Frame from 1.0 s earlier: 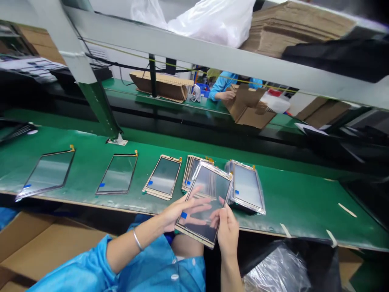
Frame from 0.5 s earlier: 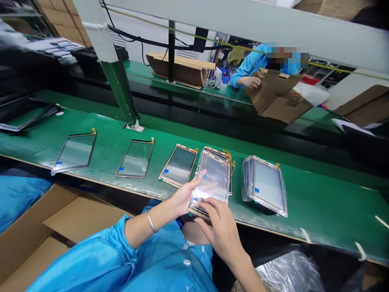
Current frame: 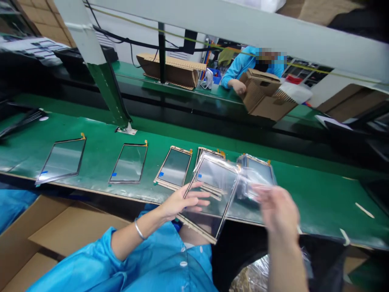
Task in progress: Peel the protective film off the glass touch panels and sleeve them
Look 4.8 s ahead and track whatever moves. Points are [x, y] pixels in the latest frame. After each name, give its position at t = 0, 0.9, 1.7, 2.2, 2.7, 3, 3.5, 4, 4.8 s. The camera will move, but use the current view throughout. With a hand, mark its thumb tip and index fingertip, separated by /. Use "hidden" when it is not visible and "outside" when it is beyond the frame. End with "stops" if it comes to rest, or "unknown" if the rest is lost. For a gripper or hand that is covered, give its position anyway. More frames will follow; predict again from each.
glass touch panel: [208, 197] [210, 206] [213, 202] [222, 222] [196, 216] [197, 223] [198, 233] [194, 225] [186, 208]
clear protective film: [250, 178] [215, 204] [314, 260] hidden hidden hidden hidden hidden hidden
thin tan adhesive backing strip: hidden hidden hidden [244, 196] [224, 196] [229, 212] [229, 212] [229, 211] [271, 204]
left hand: [201, 201]/[202, 185] [199, 208]/[185, 172] [213, 190]/[209, 181] [214, 217]/[220, 207] [193, 214]/[203, 206] [191, 221]/[203, 214] [191, 228]/[204, 222] [190, 223]/[201, 214] [183, 202]/[192, 195]
right hand: [273, 190]/[269, 193] [222, 193]/[221, 199] [339, 269]/[322, 266] [278, 212]/[255, 218] [230, 199]/[225, 200] [221, 196]/[218, 199] [232, 206]/[229, 208] [225, 192]/[224, 197] [267, 200]/[267, 197]

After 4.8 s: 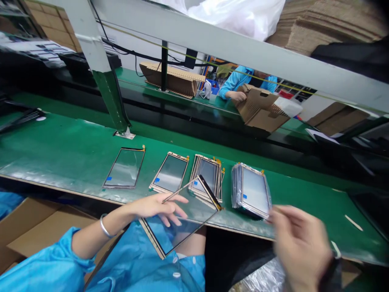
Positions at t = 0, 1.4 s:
glass touch panel: [180, 216] [197, 190]
left hand: [177, 210]/[186, 203] [192, 192]/[195, 180]

